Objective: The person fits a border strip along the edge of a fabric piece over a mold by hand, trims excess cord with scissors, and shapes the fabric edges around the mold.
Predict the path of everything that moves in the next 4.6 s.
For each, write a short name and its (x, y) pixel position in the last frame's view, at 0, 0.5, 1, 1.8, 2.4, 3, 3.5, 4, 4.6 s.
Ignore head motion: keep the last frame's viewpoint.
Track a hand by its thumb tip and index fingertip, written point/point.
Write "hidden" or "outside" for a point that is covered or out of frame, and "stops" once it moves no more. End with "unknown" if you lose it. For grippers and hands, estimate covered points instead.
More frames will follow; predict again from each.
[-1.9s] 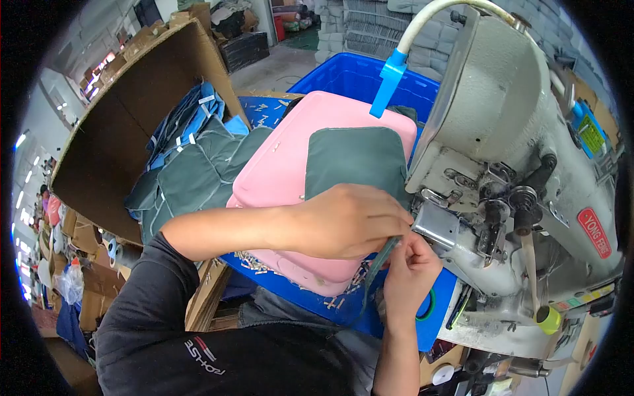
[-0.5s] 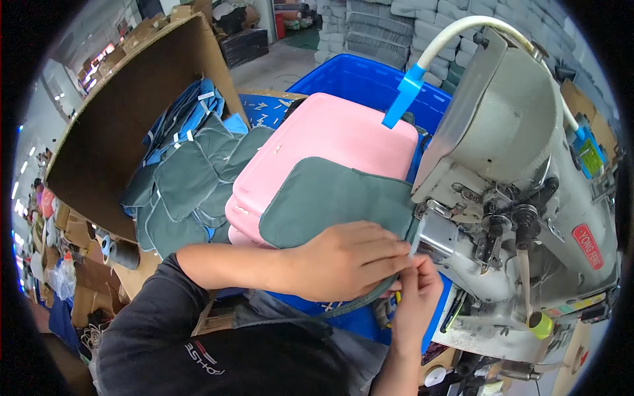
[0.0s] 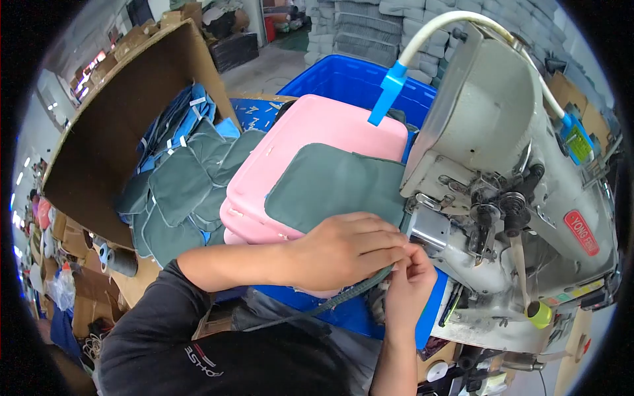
dark green fabric panel: (337, 198) (341, 189) (339, 184) (331, 215) (342, 220) (345, 213) (354, 205) stops
green border strip: (355, 291) (349, 272) (351, 274) (352, 271) (350, 302) (352, 298) (348, 297) (360, 320) outside
left hand: (381, 267)/(399, 253) (374, 243)/(396, 234) (379, 241)/(403, 233) (370, 244)/(397, 234) (367, 277)/(389, 257) (379, 274)/(390, 256) (378, 269)/(401, 257) (305, 334)/(308, 306) (170, 202)/(164, 152)
right hand: (396, 246)/(392, 249) (391, 238)/(384, 243) (384, 239)/(380, 240) (390, 239)/(386, 243) (396, 249)/(397, 243) (400, 252)/(402, 244) (398, 244)/(401, 236) (365, 309)/(360, 292) (412, 319)/(395, 305)

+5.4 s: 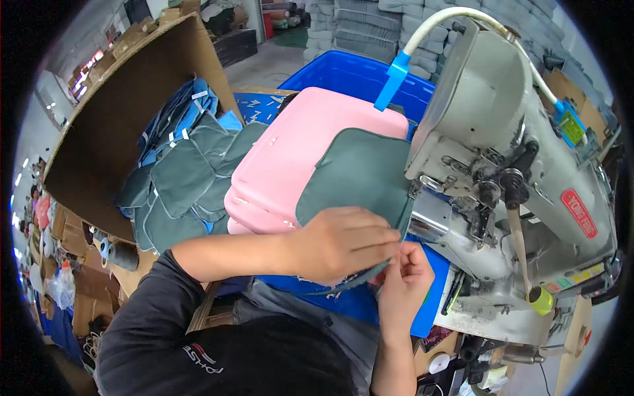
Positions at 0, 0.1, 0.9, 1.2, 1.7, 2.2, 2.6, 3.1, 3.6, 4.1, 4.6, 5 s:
dark green fabric panel: (357, 190) (355, 190) (362, 167) (355, 169) (351, 162) (330, 179) (336, 193) (338, 193) (339, 201) (342, 182) (346, 177) (347, 179)
green border strip: (357, 281) (358, 281) (357, 245) (358, 253) (355, 246) (365, 252) (374, 266) (362, 263) (367, 292) (377, 268) (372, 255) (363, 261)
left hand: (376, 256)/(394, 244) (377, 261)/(395, 246) (383, 224)/(397, 214) (386, 226)/(400, 217) (381, 213)/(399, 209) (378, 229)/(400, 215) (382, 244)/(404, 231) (375, 246)/(396, 231) (375, 270)/(394, 253) (387, 245)/(407, 227) (383, 237)/(400, 221) (382, 241)/(403, 229)
right hand: (389, 248)/(389, 250) (389, 247)/(390, 250) (379, 227)/(378, 236) (384, 227)/(381, 232) (381, 224)/(376, 236) (396, 222)/(392, 220) (406, 225)/(410, 213) (389, 251)/(385, 240) (385, 262)/(401, 241) (397, 236)/(414, 213) (393, 233)/(399, 230) (388, 232)/(387, 235)

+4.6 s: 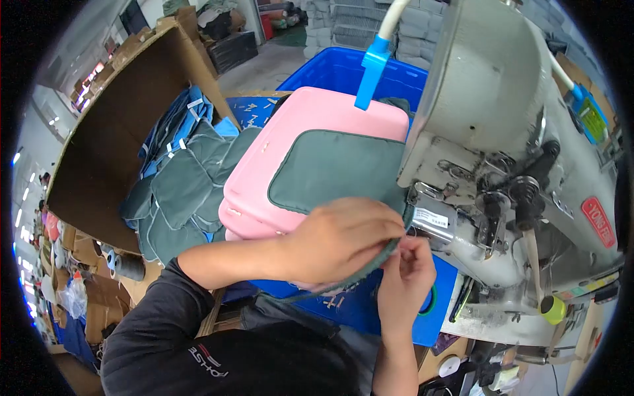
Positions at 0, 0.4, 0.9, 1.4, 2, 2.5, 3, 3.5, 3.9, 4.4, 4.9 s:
dark green fabric panel: (339, 183) (340, 185) (337, 169) (328, 183) (335, 201) (335, 208) (346, 216) (343, 212) (345, 202) (342, 199) (346, 208)
green border strip: (367, 269) (357, 276) (343, 257) (360, 275) (368, 287) (361, 294) (361, 296) (354, 293) (353, 293) (331, 271) (288, 279)
scissors with green and yellow handles: (429, 300) (429, 300) (429, 300) (429, 300) (429, 300) hidden hidden hidden hidden (383, 281) (425, 304)
left hand: (377, 251)/(395, 234) (375, 256)/(399, 242) (370, 232)/(390, 225) (375, 246)/(398, 233) (368, 256)/(399, 240) (366, 267)/(393, 246) (375, 269)/(383, 254) (374, 267)/(393, 244) (378, 239)/(377, 225) (384, 235)/(384, 240) (382, 241)/(376, 253)
right hand: (390, 243)/(397, 240) (386, 242)/(384, 246) (378, 234)/(375, 241) (393, 232)/(385, 234) (397, 230)/(388, 240) (381, 255)/(396, 231) (401, 244)/(400, 232) (397, 246)/(400, 228) (391, 254)/(390, 232) (389, 289)/(403, 268) (417, 330)/(428, 323)

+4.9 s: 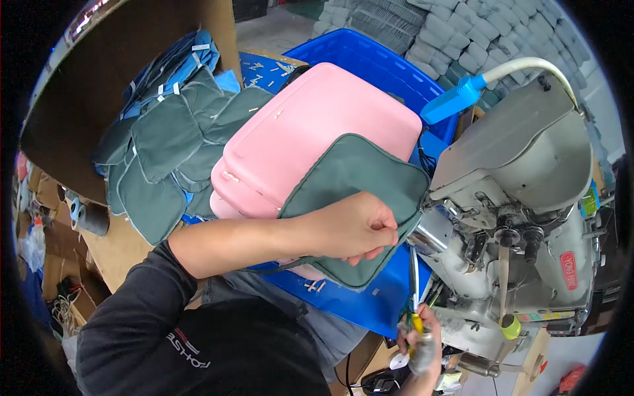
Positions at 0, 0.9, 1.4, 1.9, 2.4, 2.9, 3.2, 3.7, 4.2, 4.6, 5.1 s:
green border strip: (292, 263) (308, 264) (319, 273) (321, 271) (319, 271) (319, 270) (292, 276) (314, 266) (308, 271) (302, 276) (307, 275)
scissors with green and yellow handles: (414, 302) (397, 305) (393, 308) (394, 306) (394, 304) (407, 296) (403, 305) (398, 309) (400, 304) (394, 301) (397, 297)
left hand: (395, 241)/(385, 250) (415, 237)/(396, 237) (418, 228)/(403, 243) (424, 231)/(405, 249) (420, 232)/(405, 247) (416, 242)/(398, 249) (413, 250)/(416, 232) (410, 236)/(406, 232) (413, 241)/(408, 234) (407, 240)/(407, 230) (409, 238)/(409, 227)
right hand: (403, 325)/(409, 319) (395, 328)/(362, 314) (393, 327)/(359, 316) (400, 328)/(356, 321) (401, 324)/(356, 319) (418, 306)/(367, 308) (412, 320)/(364, 319) (402, 323)/(356, 325) (402, 315)/(358, 318) (383, 313)/(348, 323) (380, 308)/(351, 311)

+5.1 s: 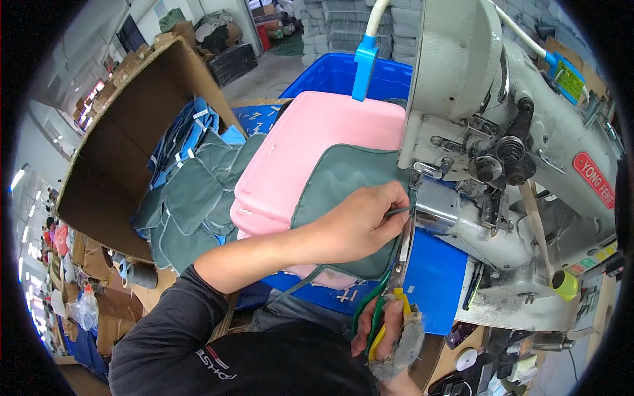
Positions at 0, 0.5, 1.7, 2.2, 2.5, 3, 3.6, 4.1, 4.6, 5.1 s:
green border strip: (311, 275) (307, 270) (310, 264) (316, 275) (320, 271) (291, 259) (286, 252) hidden hidden hidden
scissors with green and yellow handles: (397, 278) (396, 279) (402, 276) (408, 277) (414, 293) (443, 281) (446, 268) (453, 263) (446, 246) (449, 244)
left hand: (405, 218)/(401, 207) (406, 216)/(401, 210) (403, 220)/(399, 213) (397, 211)/(398, 202) (394, 199)/(399, 193) (397, 201)/(398, 192) (395, 205)/(397, 195) (378, 226)/(381, 210) (355, 283)/(366, 264) (354, 286)/(366, 264)
right hand: (393, 297)/(371, 308) (388, 297)/(374, 307) (413, 290)/(379, 315) (409, 293)/(393, 304) (407, 304)/(408, 311) (440, 303)/(445, 299) (453, 289)/(456, 287) (451, 287)/(462, 275) (449, 271)/(464, 259) (442, 275)/(467, 259)

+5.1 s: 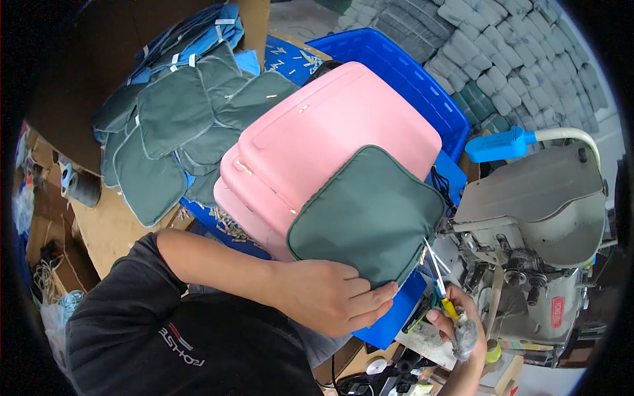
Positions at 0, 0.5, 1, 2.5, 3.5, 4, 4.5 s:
dark green fabric panel: (367, 218) (368, 217) (371, 222) (363, 235) (363, 228) stops
green border strip: hidden hidden hidden (291, 252) (417, 224) (313, 266) (318, 266)
scissors with green and yellow handles: (444, 297) (394, 322) (378, 318) stops
left hand: (358, 309)/(381, 295) (362, 306)/(381, 299) (388, 295)/(410, 285) (425, 260)/(436, 255) (428, 248)/(429, 232) (425, 255)/(412, 256) (427, 252)/(416, 255)
right hand: (424, 316)/(442, 307) (376, 331)/(393, 327) (424, 257)/(440, 250) (418, 271)/(427, 269) (422, 257)/(413, 259) (420, 260)/(412, 261) (429, 258)/(419, 258)

